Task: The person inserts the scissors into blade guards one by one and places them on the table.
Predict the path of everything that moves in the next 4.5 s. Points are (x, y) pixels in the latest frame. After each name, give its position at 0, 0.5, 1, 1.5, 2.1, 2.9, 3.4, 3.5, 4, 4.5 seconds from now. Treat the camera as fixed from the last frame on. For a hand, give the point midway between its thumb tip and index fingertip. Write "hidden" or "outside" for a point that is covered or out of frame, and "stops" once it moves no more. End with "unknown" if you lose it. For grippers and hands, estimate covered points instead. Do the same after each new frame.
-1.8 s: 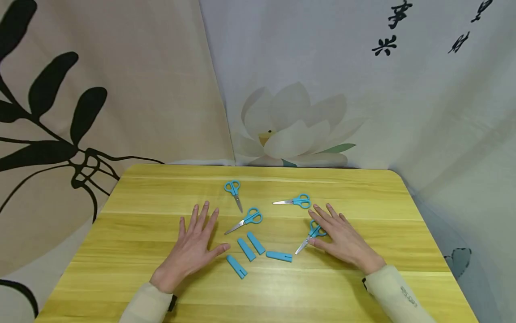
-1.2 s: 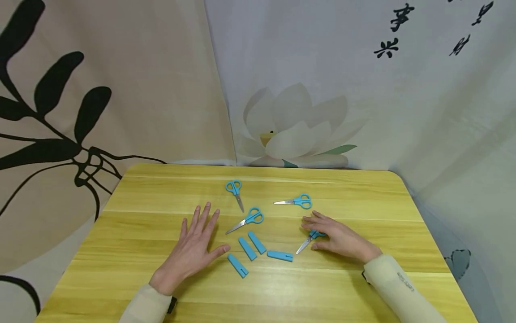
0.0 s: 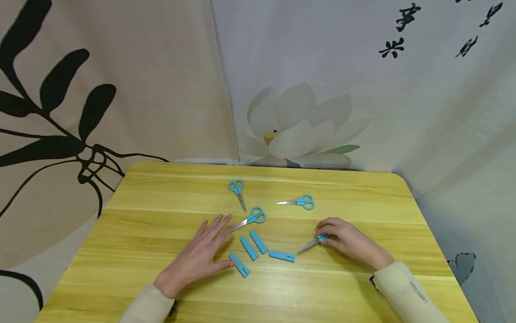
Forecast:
blue plastic blade guard: (239, 266) (239, 266) (239, 266) (239, 266) (239, 266) (238, 264) (235, 258) (235, 258) (242, 254) (242, 250)
left hand: (231, 244) (238, 259) (238, 264) (238, 267) (237, 269) (237, 266) (234, 259) (234, 259) (240, 255) (242, 252)

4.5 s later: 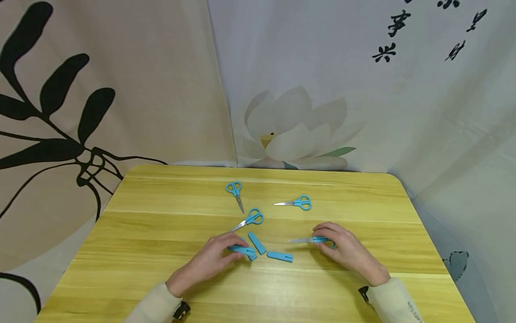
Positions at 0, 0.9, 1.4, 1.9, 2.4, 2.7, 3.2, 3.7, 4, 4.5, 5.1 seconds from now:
small blue-handled scissors: (311, 240) (303, 242) (297, 243) (293, 244) (290, 244) (289, 244) (287, 244) (286, 245) stops
blue plastic blade guard: (241, 250) (245, 249) (248, 248) (249, 247) (250, 247) (250, 247) (250, 247) (251, 248) (252, 249) stops
left hand: (241, 252) (244, 250) (246, 250) (247, 249) (248, 248) (248, 249) (249, 249) (250, 250) (251, 251) stops
right hand: (309, 240) (301, 242) (295, 244) (291, 245) (287, 245) (286, 245) (284, 246) (283, 247) stops

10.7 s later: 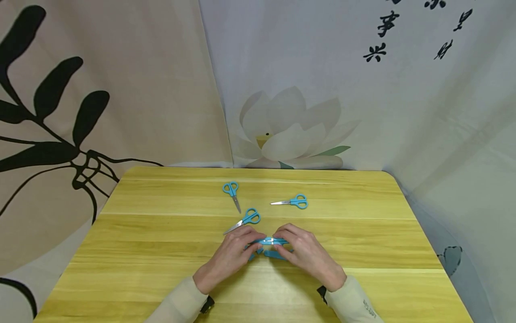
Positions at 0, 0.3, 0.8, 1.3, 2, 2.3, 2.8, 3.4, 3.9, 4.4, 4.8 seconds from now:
small blue-handled scissors: (274, 241) (273, 242) (271, 242) (272, 243) (256, 235) (237, 227) (219, 216) (214, 214) stops
blue plastic blade guard: (260, 242) (260, 242) (260, 242) (259, 242) (242, 234) (221, 227) (204, 217) (200, 214) stops
left hand: (260, 243) (261, 243) (261, 242) (261, 244) (239, 235) (221, 227) (204, 219) stops
right hand: (269, 243) (268, 243) (267, 242) (267, 244) (279, 233) (287, 233) (290, 233) (290, 233) (290, 233) (290, 233) (290, 226)

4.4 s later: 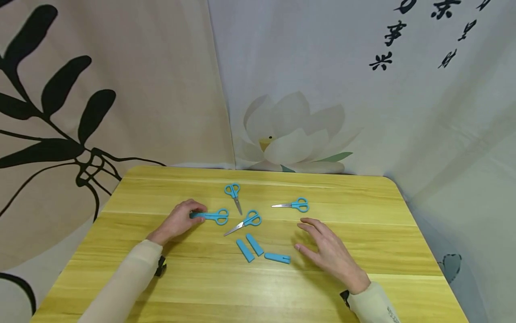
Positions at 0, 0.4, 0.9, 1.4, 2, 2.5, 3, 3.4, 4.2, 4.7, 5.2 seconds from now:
small blue-handled scissors: (293, 205) (293, 205) (293, 205) (293, 205) (292, 205) (292, 205) (293, 205) (298, 207) (306, 217) stops
left hand: (202, 215) (204, 216) (208, 226) (207, 234) (206, 245) (209, 246) (217, 247) (231, 249) (241, 253) stops
right hand: (292, 235) (292, 228) (291, 211) (289, 203) (285, 203) (288, 206) (288, 206) (293, 208) (300, 218) (301, 221) (302, 222)

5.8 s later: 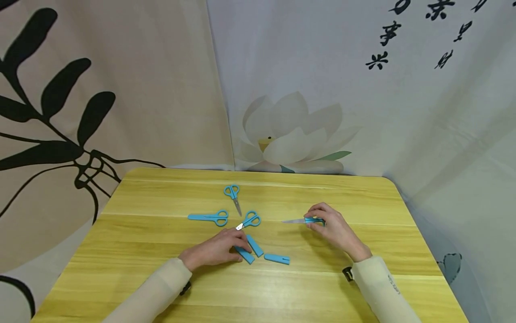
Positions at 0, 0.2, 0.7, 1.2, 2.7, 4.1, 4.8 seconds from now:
small blue-handled scissors: (306, 221) (307, 221) (305, 224) (302, 226) (286, 237) (285, 239) (281, 241)
blue plastic blade guard: (244, 254) (243, 254) (242, 255) (239, 250) (240, 244) (245, 243) (247, 243)
left hand: (242, 257) (242, 257) (242, 257) (240, 253) (239, 246) (245, 245) (246, 245)
right hand: (301, 222) (301, 222) (300, 225) (297, 227) (282, 238) (279, 242) (276, 244)

